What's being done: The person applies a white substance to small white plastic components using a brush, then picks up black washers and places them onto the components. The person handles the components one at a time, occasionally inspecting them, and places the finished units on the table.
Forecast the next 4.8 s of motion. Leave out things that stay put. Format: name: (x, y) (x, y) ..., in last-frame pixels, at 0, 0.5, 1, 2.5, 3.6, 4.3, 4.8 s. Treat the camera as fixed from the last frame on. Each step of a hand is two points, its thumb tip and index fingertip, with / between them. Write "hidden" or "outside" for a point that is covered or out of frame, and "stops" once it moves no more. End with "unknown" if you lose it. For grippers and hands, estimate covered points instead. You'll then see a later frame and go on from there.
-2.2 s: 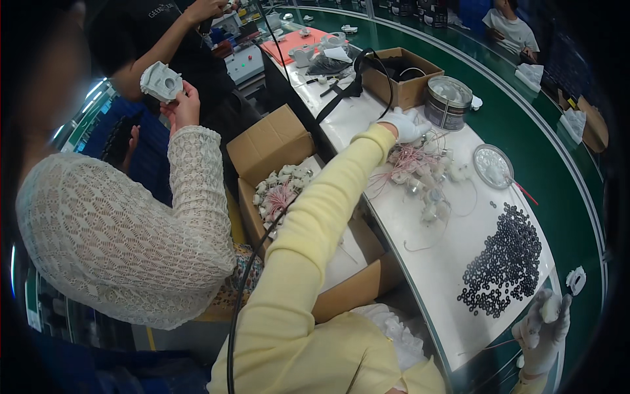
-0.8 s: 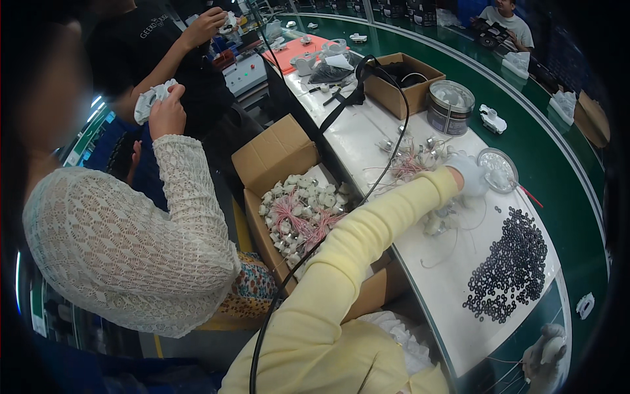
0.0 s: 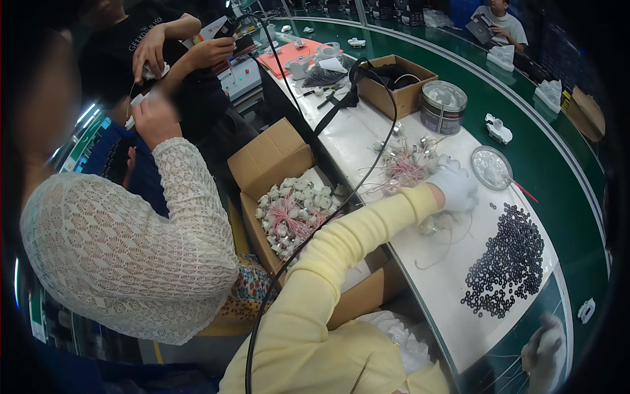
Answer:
small white pump motor with pink wires: (551, 341) hidden hidden hidden (523, 348) (513, 336) (516, 337)
left hand: (473, 204)/(468, 190) (447, 220)/(458, 192) (401, 175)/(393, 146) (434, 139)/(433, 136) (486, 209)/(483, 199) (478, 236)/(482, 227) (477, 250)/(485, 239)

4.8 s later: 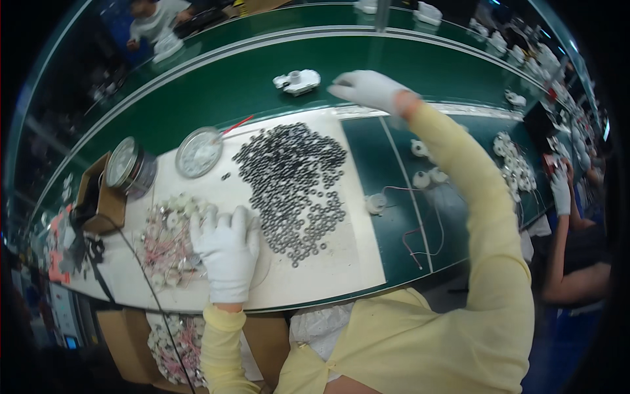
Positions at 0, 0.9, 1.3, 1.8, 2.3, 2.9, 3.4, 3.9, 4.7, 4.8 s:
white plastic housing with round ports: (297, 82) (303, 80) (313, 72) (345, 62) (357, 87) (342, 97) (336, 101) (338, 103) (344, 109) (346, 110)
left hand: (251, 224)/(242, 211) (234, 269)/(229, 256) (233, 269)/(229, 255) (234, 268)/(228, 255) (230, 266)/(224, 255) stops
right hand: (332, 90)/(338, 85) (300, 75)/(305, 83) (315, 70)/(315, 78) (346, 67)/(339, 66) (351, 88)/(337, 83) (336, 102)/(325, 89) (327, 107)/(319, 91) (329, 111)/(321, 94) (333, 114)/(324, 100) (336, 113)/(326, 101)

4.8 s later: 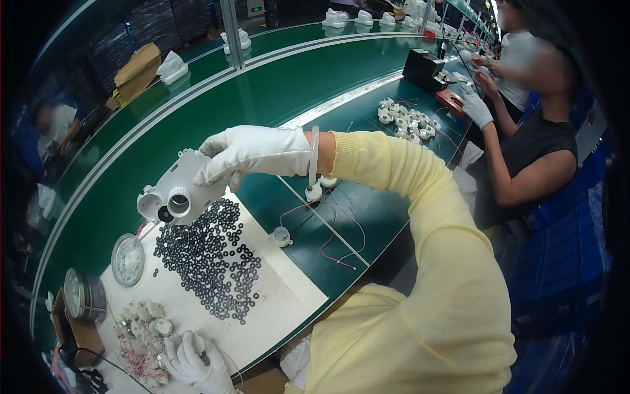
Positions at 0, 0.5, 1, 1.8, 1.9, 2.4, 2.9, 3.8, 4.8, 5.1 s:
white plastic housing with round ports: (183, 189) (185, 196) (189, 199) (193, 210) (193, 211) (177, 96) (208, 61) (207, 83) (66, 315) (53, 320)
left hand: (202, 345)/(186, 334) (211, 347)/(196, 338) (229, 342)/(214, 340) (230, 342)/(215, 340) (229, 342)/(215, 340) (229, 343)/(215, 341) (227, 343)/(214, 342) (224, 344)/(214, 342) (226, 332)/(213, 332) (224, 334)/(213, 333)
right hand: (199, 183)/(196, 171) (199, 175)/(198, 179) (194, 188)/(199, 179) (195, 198)/(203, 186) (195, 199)/(203, 185) (190, 89)/(197, 81) (223, 59)/(223, 59) (223, 78)/(224, 78) (60, 301)/(66, 303) (49, 309)/(55, 314)

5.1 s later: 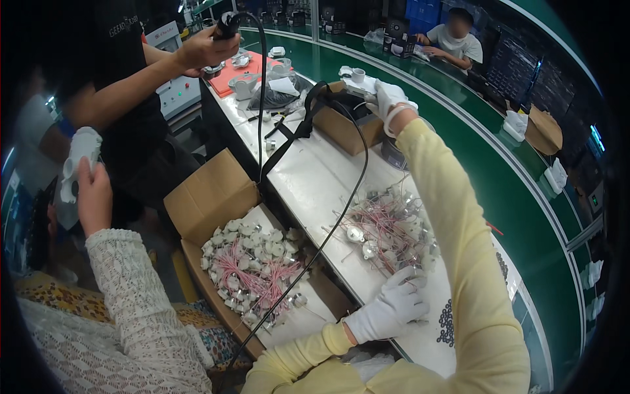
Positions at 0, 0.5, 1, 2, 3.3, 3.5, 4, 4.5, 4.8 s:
white plastic housing with round ports: (361, 84) (346, 94) (350, 86) (344, 85) hidden hidden hidden hidden hidden
small white pump motor with pink wires: hidden hidden hidden hidden (393, 302) (414, 314) outside (472, 358) (470, 360)
left hand: (422, 320)/(423, 309) (421, 324)/(423, 311) (424, 320)/(423, 309) (421, 319)/(420, 309) (414, 317)/(414, 256) (437, 327)/(443, 275) (414, 277)/(423, 260) (429, 261)/(438, 248) (435, 275)/(441, 264)
right hand: (374, 81)/(368, 87) (363, 84)/(361, 89) (363, 74)/(364, 80) (352, 93)/(355, 89) (420, 321)/(420, 297) (442, 332)/(448, 309) outside/(488, 374) (477, 367)/(478, 354) (473, 367)/(480, 354)

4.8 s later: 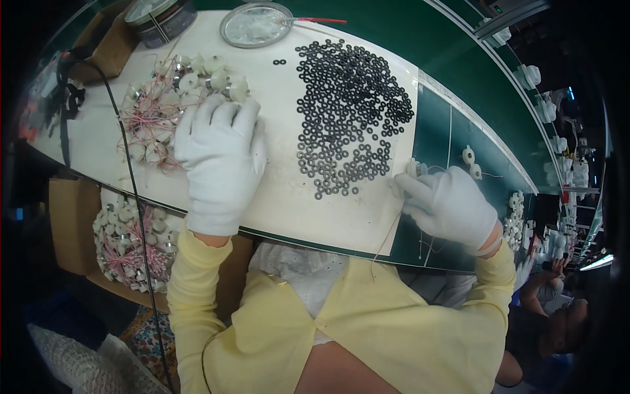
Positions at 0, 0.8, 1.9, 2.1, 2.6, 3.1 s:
small white pump motor with pink wires: (404, 189) (387, 210) (406, 174) (402, 173) (401, 188) (398, 191)
left hand: (254, 122)/(250, 104) (281, 175)/(277, 129) (285, 211)/(261, 194) (285, 212)/(262, 187) (281, 212)/(264, 188) (279, 214)/(259, 191)
right hand: (408, 205)/(407, 185) (381, 221)/(386, 205) (411, 183)/(407, 161) (406, 184)/(402, 160) (407, 195)/(401, 174) (401, 198)/(403, 183)

